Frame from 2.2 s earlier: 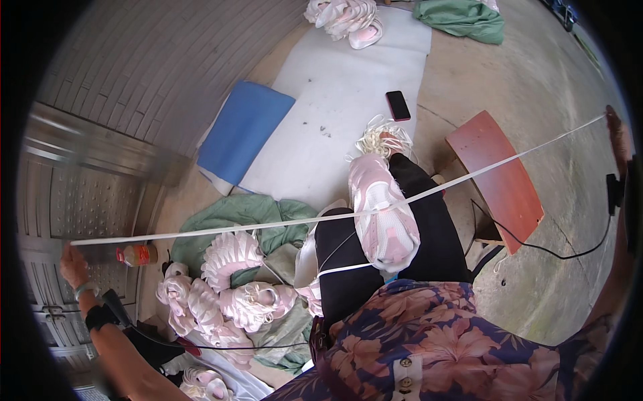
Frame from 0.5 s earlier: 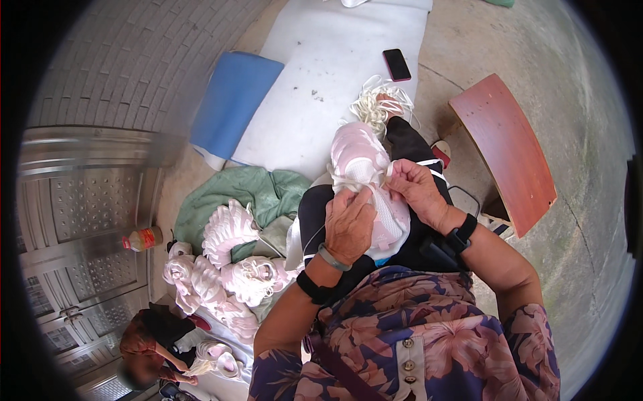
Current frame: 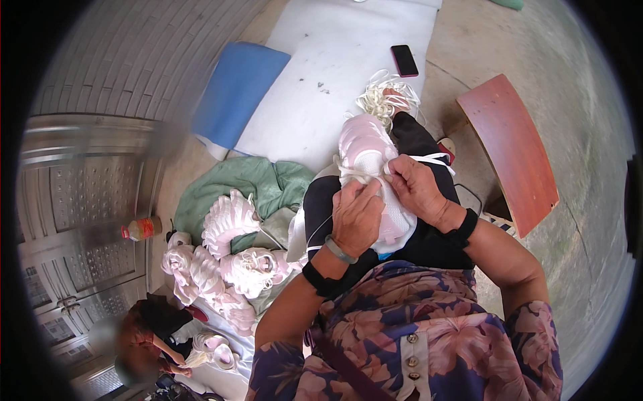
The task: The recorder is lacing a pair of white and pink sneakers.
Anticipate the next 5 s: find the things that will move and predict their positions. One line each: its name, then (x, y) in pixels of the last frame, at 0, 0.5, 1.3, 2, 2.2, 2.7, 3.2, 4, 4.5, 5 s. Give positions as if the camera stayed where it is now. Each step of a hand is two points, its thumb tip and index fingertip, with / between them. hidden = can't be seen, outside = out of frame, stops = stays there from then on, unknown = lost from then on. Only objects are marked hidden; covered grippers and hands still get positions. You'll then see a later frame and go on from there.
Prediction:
left hand: (381, 208)/(378, 204) (276, 200)/(278, 200) (359, 185)/(359, 186) (360, 183)/(357, 178) (367, 193)/(354, 177) (365, 207)/(357, 189) (358, 194)/(358, 185) (360, 190)/(352, 189) (360, 192)/(358, 182) (353, 188)/(350, 190)
right hand: (391, 177)/(393, 172) (392, 179)/(398, 174) (398, 187)/(402, 185) (385, 196)/(373, 176) (385, 193)/(373, 174) (376, 197)/(366, 174) (374, 192)/(364, 172) (381, 202)/(384, 199) (492, 229)/(492, 224) (404, 211)/(409, 204)

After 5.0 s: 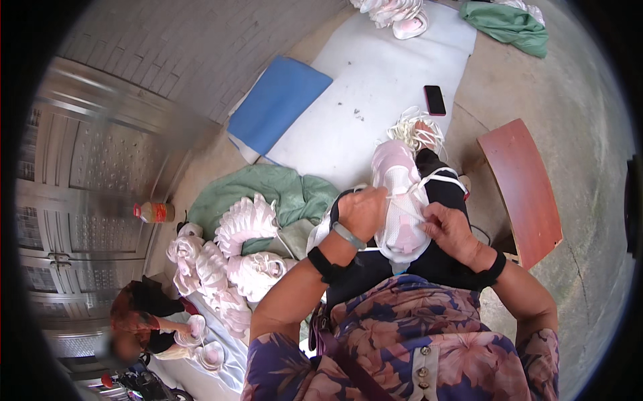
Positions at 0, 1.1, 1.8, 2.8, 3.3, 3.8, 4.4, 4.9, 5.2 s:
flat white shoelace: (404, 200) (405, 196) (407, 188) (408, 191) (404, 189) (411, 183) (386, 204) stops
left hand: (382, 199)/(379, 201) (388, 215)/(379, 195) (395, 198)/(376, 171) (401, 203)/(381, 161) (393, 199)/(376, 161) (407, 196)/(405, 197) (250, 294)/(249, 299) (182, 265)/(189, 270) (152, 276)/(166, 288)
right hand: (424, 225)/(428, 220) (462, 245)/(465, 227) (407, 213)/(417, 189) (415, 206)/(417, 194) (414, 203)/(413, 198) (414, 201)/(413, 193) (416, 213)/(420, 184) (424, 177)/(423, 179) (426, 172)/(424, 168)

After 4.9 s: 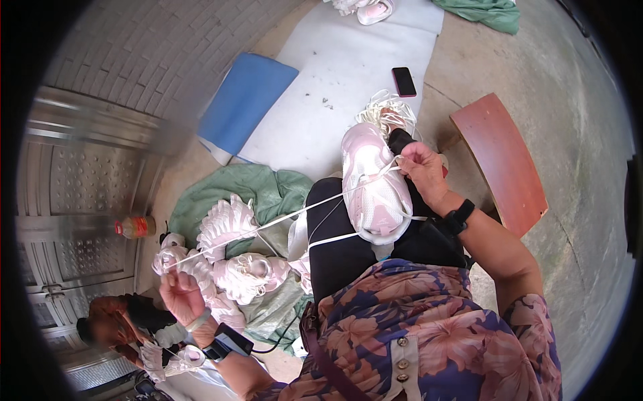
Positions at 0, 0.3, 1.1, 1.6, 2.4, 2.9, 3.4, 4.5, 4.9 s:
flat white shoelace: (360, 186) (357, 186) (365, 186) (366, 194) (354, 188) (348, 203) (366, 185) (367, 186) (348, 199)
left hand: (164, 278)/(172, 282) (134, 294)/(150, 304) (173, 292)/(184, 299) (177, 328)/(186, 334) (127, 299)/(129, 300) (192, 310)/(188, 307) (230, 310)/(229, 308) (205, 273)/(203, 268) (285, 184)/(283, 170)
right hand: (397, 159)/(397, 160) (399, 153)/(396, 149) (395, 154)/(393, 167) (397, 179)/(395, 173) (403, 187)/(406, 185) (384, 191)/(377, 183) (458, 205)/(453, 198) (526, 187)/(523, 176) (379, 193)/(364, 193)

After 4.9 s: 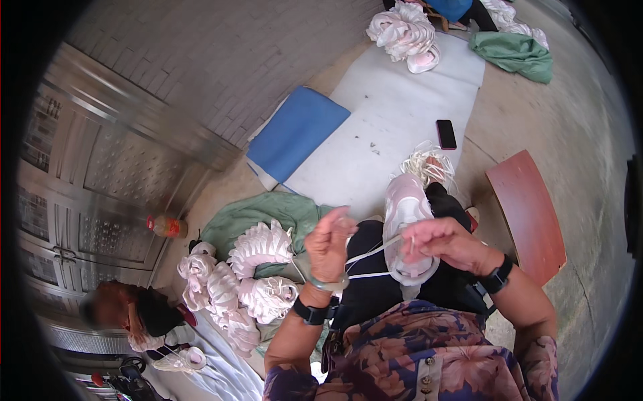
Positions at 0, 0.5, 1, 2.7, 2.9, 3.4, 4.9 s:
flat white shoelace: (392, 242) (399, 225) (402, 224) (426, 239) (423, 248) (433, 245) (436, 255)
left hand: (339, 220)/(340, 208) (395, 229)/(386, 203) (403, 239)/(392, 210) (445, 308)/(435, 310) (460, 306)/(450, 326) (424, 288)/(421, 286) (466, 350)/(468, 338)
right hand: (419, 239)/(406, 238) (401, 225)/(391, 225) (406, 228)/(397, 230) (410, 205)/(423, 197) (408, 206)/(420, 200) (422, 199)/(432, 199) (436, 250)/(432, 253)

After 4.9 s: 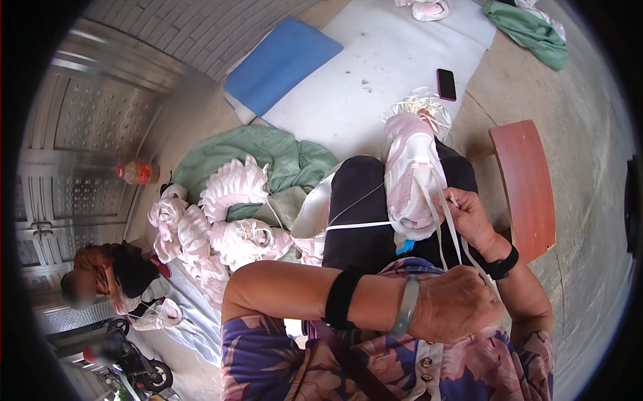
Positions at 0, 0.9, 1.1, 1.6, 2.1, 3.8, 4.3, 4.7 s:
flat white shoelace: (442, 209) (457, 217) (426, 222) (414, 180) (413, 180) (416, 180) (421, 172) (418, 172)
left hand: (474, 326)/(478, 313) (423, 275)/(431, 265) (379, 260)/(396, 238) (319, 200)/(314, 198) (369, 195)/(375, 183) (398, 219)/(395, 222) (407, 204)/(415, 176) (411, 206)/(418, 178)
right hand: (438, 202)/(433, 205) (473, 210)/(465, 200) (485, 232)/(475, 220) (478, 210)/(474, 193) (470, 204)/(466, 191) (438, 196)/(429, 199) (447, 176)/(443, 177) (434, 170)/(437, 178)

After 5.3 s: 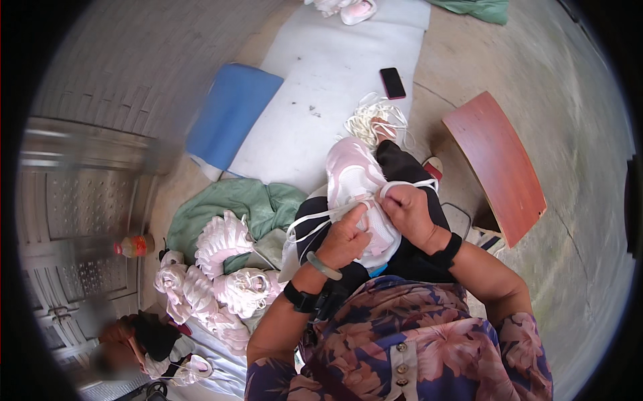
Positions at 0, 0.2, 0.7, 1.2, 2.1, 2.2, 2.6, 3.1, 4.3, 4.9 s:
flat white shoelace: (367, 198) (368, 200) (351, 204) (356, 198) (356, 203) (353, 204) (351, 206) (362, 210) (377, 212) (380, 201)
left hand: (370, 235)/(369, 201) (369, 232)/(367, 206) (309, 220)/(313, 218) (345, 205)/(344, 209) (355, 225)/(343, 203) (350, 224)/(341, 204) (345, 224)/(346, 208) (349, 225)/(347, 212) (356, 219)/(347, 200) (374, 210)/(370, 207)
right hand: (381, 198)/(386, 200) (386, 202)/(390, 198) (379, 225)/(371, 212) (384, 225)/(378, 208) (362, 222)/(360, 214) (358, 219)/(356, 211) (358, 222)/(355, 214) (415, 233)/(417, 235) (453, 227)/(454, 225) (384, 229)/(384, 197)

